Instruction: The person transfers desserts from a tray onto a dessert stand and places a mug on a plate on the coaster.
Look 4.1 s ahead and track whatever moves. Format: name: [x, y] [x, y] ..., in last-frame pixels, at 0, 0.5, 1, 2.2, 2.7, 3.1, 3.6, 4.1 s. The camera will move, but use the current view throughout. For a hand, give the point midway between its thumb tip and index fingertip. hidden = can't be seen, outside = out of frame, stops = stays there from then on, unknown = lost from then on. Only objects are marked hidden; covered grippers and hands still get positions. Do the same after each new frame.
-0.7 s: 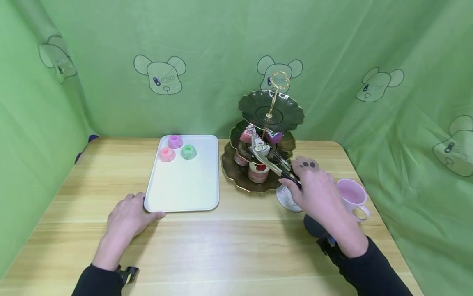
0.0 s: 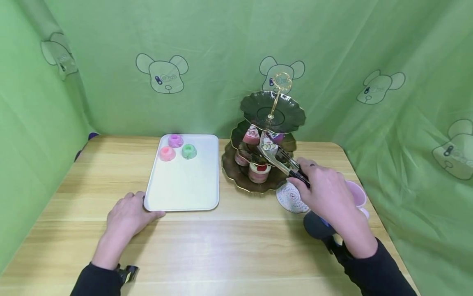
metal tongs with black handles: [285, 163] [282, 162] [281, 162] [238, 167] [211, 163] [204, 165] [201, 161] [203, 161]
right hand: [294, 171] [295, 177] [295, 177] [251, 178] [221, 170] [213, 173] stops

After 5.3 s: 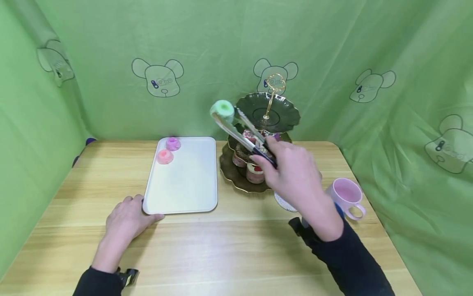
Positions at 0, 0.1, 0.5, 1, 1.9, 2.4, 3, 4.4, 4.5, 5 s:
metal tongs with black handles: [249, 138] [261, 135] [298, 139] [310, 130] [296, 119] [299, 118] [316, 129] [194, 172] [193, 171] [184, 165]
green round dessert: [222, 112] [234, 109] [270, 110] [285, 108] [274, 104] stops
right hand: [260, 148] [272, 146] [308, 146] [321, 145] [307, 132] [306, 126] [323, 133] [206, 179] [203, 179] [194, 173]

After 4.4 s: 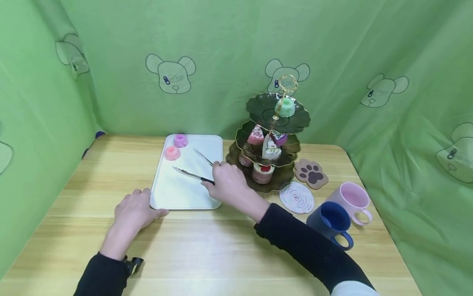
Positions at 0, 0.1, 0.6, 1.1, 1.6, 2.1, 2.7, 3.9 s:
metal tongs with black handles: [202, 169] [200, 169] [191, 162] [185, 160] [188, 158] [201, 146] [257, 125] [281, 124]
pink round dessert: [172, 153] [172, 153] [172, 153] [173, 152] [174, 152] [181, 135] [233, 105] [263, 106]
right hand: [213, 177] [210, 176] [201, 171] [194, 168] [198, 167] [212, 158] [272, 143] [293, 137]

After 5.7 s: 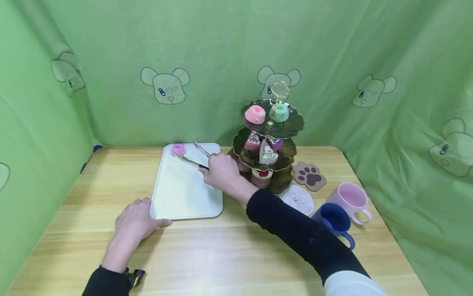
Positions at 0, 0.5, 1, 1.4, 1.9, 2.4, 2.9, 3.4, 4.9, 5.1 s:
metal tongs with black handles: [200, 158] [193, 161] [188, 158] [188, 157] [192, 158] [195, 158] [224, 151] [275, 137] [302, 132] [302, 133]
purple round dessert: [178, 150] [178, 150] [178, 150] [178, 150] [181, 151] [180, 150] [203, 135] [247, 115] [278, 123] [278, 123]
right hand: [209, 169] [200, 171] [195, 167] [195, 167] [199, 166] [206, 169] [239, 165] [287, 152] [312, 147] [311, 138]

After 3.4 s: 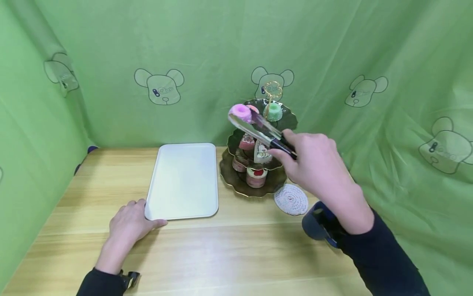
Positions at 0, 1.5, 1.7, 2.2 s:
metal tongs with black handles: [268, 136] [294, 131] stops
purple round dessert: [239, 113] [271, 122] stops
right hand: [279, 151] [305, 145] [303, 137] [303, 146]

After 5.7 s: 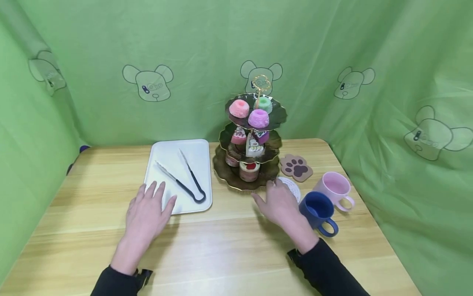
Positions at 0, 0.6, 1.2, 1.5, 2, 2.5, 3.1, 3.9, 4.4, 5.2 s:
round white woven coaster: [287, 190] [283, 191] [257, 204] [244, 211] [240, 214] stops
dark blue mug: [316, 210] [316, 210] [316, 210] [316, 210] [316, 210] [316, 210] [315, 212] [290, 202] [252, 198] [244, 205]
left hand: [172, 189] [182, 194] [187, 193] [187, 190] [189, 192] [187, 195] stops
right hand: [263, 189] [272, 200] [247, 216] [235, 224] [236, 223] [315, 199] [333, 222] [308, 213] [271, 208] [263, 215]

